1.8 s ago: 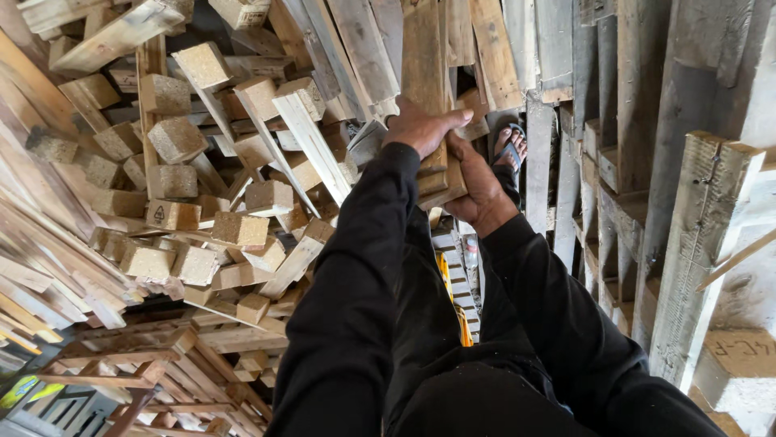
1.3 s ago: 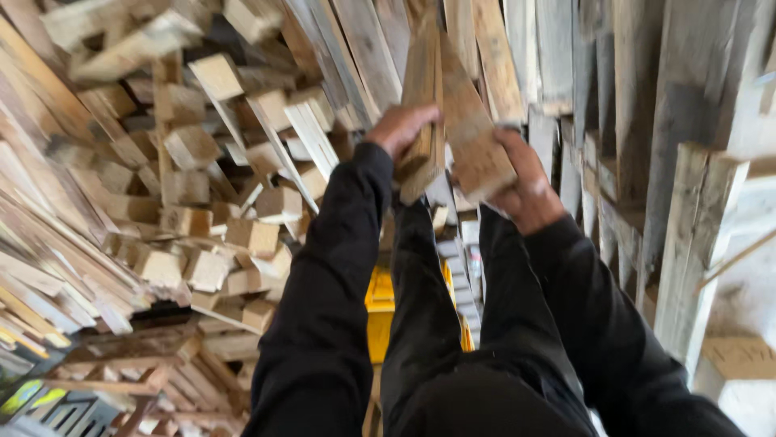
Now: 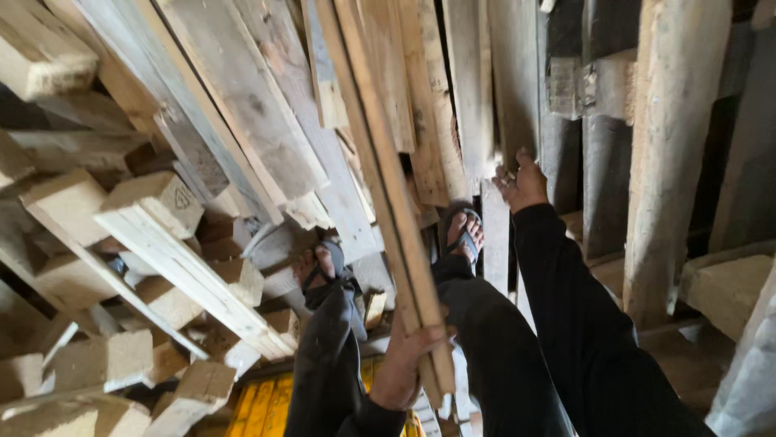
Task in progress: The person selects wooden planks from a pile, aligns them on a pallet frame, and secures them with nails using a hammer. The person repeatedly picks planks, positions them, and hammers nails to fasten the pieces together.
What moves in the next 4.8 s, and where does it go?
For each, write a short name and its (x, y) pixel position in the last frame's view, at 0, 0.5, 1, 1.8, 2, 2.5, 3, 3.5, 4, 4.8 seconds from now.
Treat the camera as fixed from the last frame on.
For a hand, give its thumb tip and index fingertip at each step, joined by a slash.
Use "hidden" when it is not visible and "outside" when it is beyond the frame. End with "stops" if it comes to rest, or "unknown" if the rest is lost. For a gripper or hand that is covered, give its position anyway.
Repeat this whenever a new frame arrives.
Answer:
bundle of weathered planks: (378, 170) (407, 189) outside (462, 407) (452, 416) outside hidden outside outside outside
wide grey-brown plank: (515, 73) (593, 138) hidden hidden hidden hidden hidden hidden hidden hidden
left hand: (435, 329)/(431, 294) (417, 259)/(444, 261) (508, 430)/(559, 433) outside outside outside outside outside outside outside
right hand: (518, 138)/(514, 138) (576, 247)/(595, 228) outside outside outside outside unknown

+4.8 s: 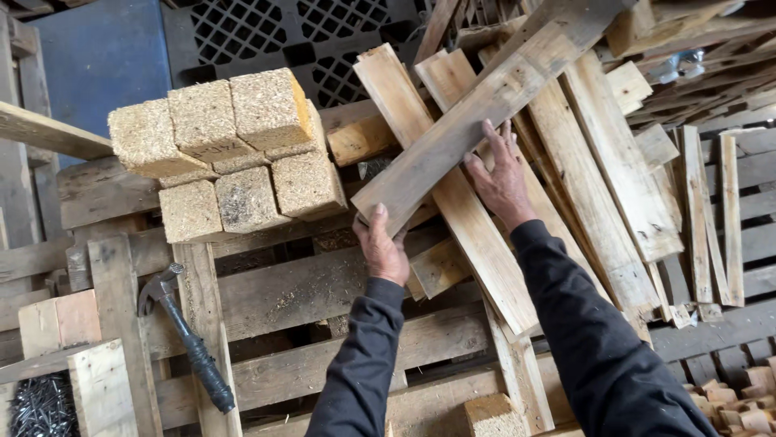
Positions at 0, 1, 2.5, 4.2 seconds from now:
bundle of weathered planks: (485, 109) (472, 81) hidden hidden
left hand: (383, 211)/(366, 205) (382, 134)/(364, 128) outside outside
right hand: (465, 160)/(486, 120) (455, 164)/(479, 127) outside outside

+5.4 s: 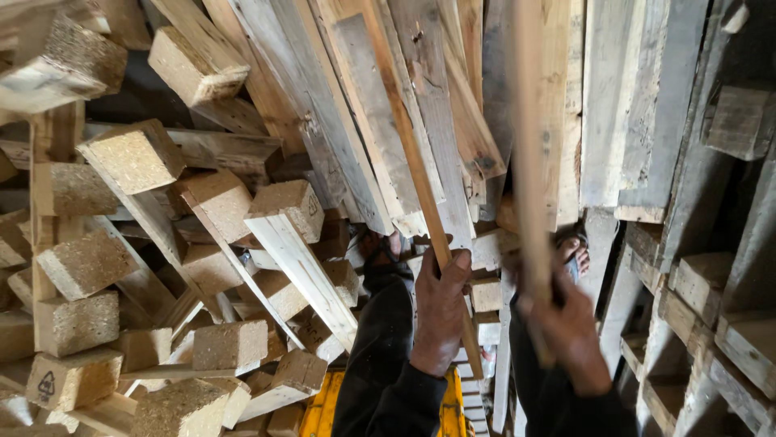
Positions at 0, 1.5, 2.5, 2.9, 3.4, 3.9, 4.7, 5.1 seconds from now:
bundle of light tan planks: (406, 146) (456, 184) (441, 197) (425, 211) (568, 315) outside hidden hidden
pale blue-grey plank: (664, 97) (665, 154) (671, 117) stops
left hand: (463, 257)/(457, 245) (509, 268)/(464, 253) (476, 288)/(456, 254) (459, 302)/(466, 274) (552, 384)/(559, 336) outside unknown
right hand: (512, 295)/(535, 238) (607, 248)/(663, 214) (501, 188)/(506, 179) (495, 166)/(499, 151) (630, 429)/(615, 317) outside unknown

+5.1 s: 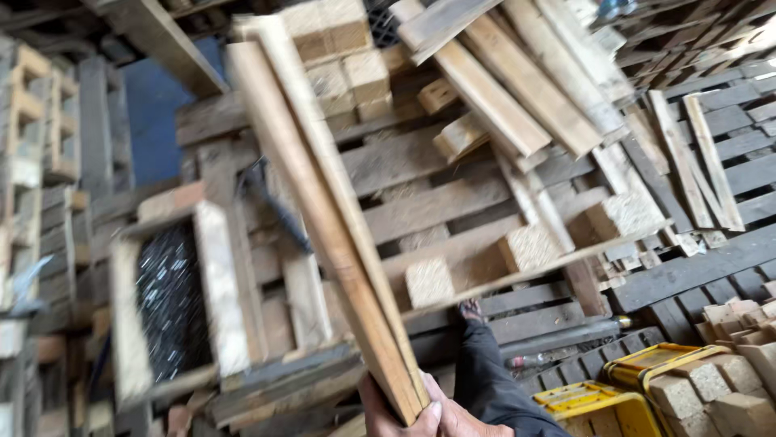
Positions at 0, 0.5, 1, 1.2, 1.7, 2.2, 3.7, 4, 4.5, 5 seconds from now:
bundle of light tan planks: (327, 218) (528, 50) (510, 47) (504, 35) hidden hidden hidden hidden hidden hidden
grey plank with tan edge: hidden hidden hidden hidden hidden hidden (312, 353) (319, 374) (307, 387) (287, 399)
reddish-brown plank: hidden hidden hidden hidden hidden hidden hidden hidden (315, 410) (313, 393)
left hand: (428, 404)/(381, 360) (480, 151)/(456, 118) (475, 102)/(460, 51) (492, 111)/(466, 62) (357, 400)/(355, 392) outside (331, 407)/(328, 424) (336, 407)/(331, 427) (311, 423)/(316, 420) (293, 425)/(302, 414)
right hand: (417, 394)/(405, 368) (473, 187)/(470, 180) (489, 225)/(485, 222) (476, 240)/(470, 231) (385, 407)/(377, 402) (378, 436)/(375, 431) (348, 357)/(351, 349) (370, 393)/(361, 373) (328, 393)/(336, 390) (302, 413)/(303, 388)

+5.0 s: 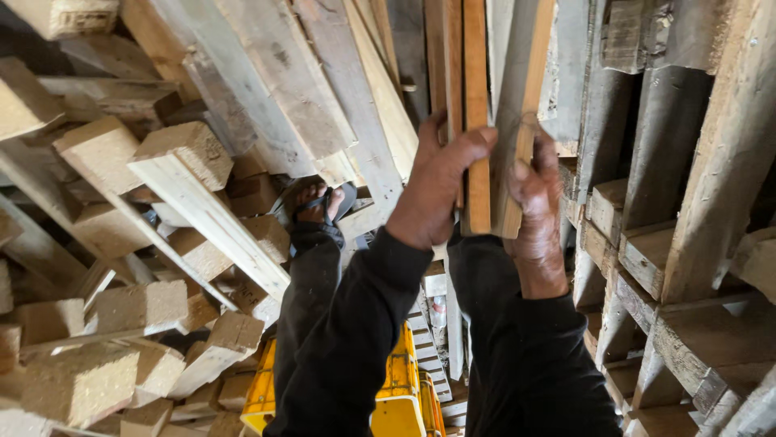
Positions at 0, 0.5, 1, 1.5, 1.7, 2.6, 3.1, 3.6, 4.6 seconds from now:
orange-brown plank: (475, 103) (470, 108) (491, 133) (375, 136) (352, 106) (366, 79) (362, 77) (406, 135) (414, 166)
grey plank with tan edge: (524, 97) (505, 102) (535, 121) (381, 105) (372, 78) (388, 76) (387, 79) (439, 139) (446, 169)
reddish-brown plank: (451, 85) (446, 83) (430, 115) (412, 40) stops
dark grey plank: hidden hidden hidden hidden hidden (524, 21) (508, 70) (483, 150) (480, 182)
left hand: (471, 133)/(457, 113) (475, 141)/(451, 120) (431, 208)/(442, 174) (385, 230)/(431, 174) (411, 191)/(428, 181) (434, 177)/(435, 165) (432, 173)/(438, 157) (468, 163)/(479, 165) (481, 198)/(492, 193)
right hand: (505, 174)/(519, 124) (494, 190)/(510, 135) (515, 249)/(485, 212) (402, 303)/(430, 218) (424, 254)/(439, 197) (495, 102)/(562, 51) (501, 144)/(503, 104) (511, 221)/(469, 204) (500, 277)/(445, 269)

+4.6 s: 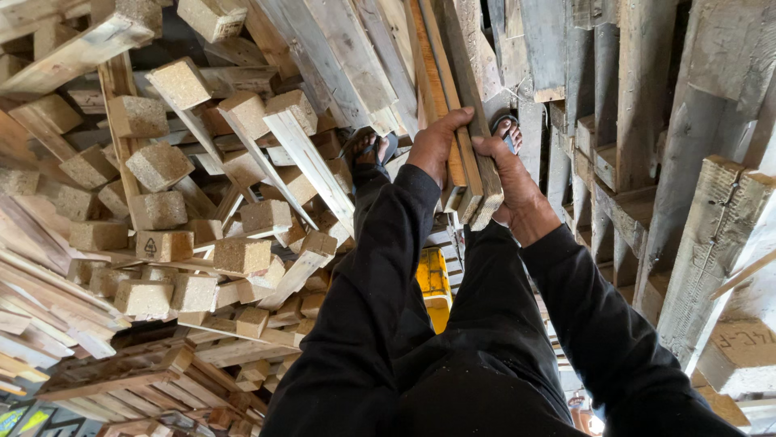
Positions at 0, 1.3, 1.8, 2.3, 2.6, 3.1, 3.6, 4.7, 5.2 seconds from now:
orange-brown plank: (434, 91) (406, 80) (408, 85) (415, 111) (418, 116) (405, 85) (415, 89) (383, 42) (395, 42)
grey plank with tan edge: (451, 91) (420, 82) (422, 86) (431, 114) (434, 119) hidden hidden hidden hidden
dark grey plank: (470, 97) (486, 23) hidden hidden hidden hidden hidden hidden hidden
grey plank with broken end: hidden (527, 51) (497, 43) (494, 117) (476, 133) (491, 106) (441, 90) (425, 97) (436, 91)
left hand: (469, 103)/(478, 104) (456, 152)/(451, 145) (450, 144)/(452, 143) (440, 141)/(444, 138) (439, 135)/(442, 139) (425, 112)/(424, 108) (422, 74)/(448, 79) (400, 144)/(454, 131) (432, 147)/(464, 138)
right hand: (478, 139)/(454, 150) (517, 115)/(531, 111) (467, 98)/(513, 69) (483, 144)/(485, 131) (465, 170)/(475, 151) (479, 144)/(483, 128) (448, 101)/(442, 86) (489, 48)/(517, 34) (428, 77)/(450, 63)

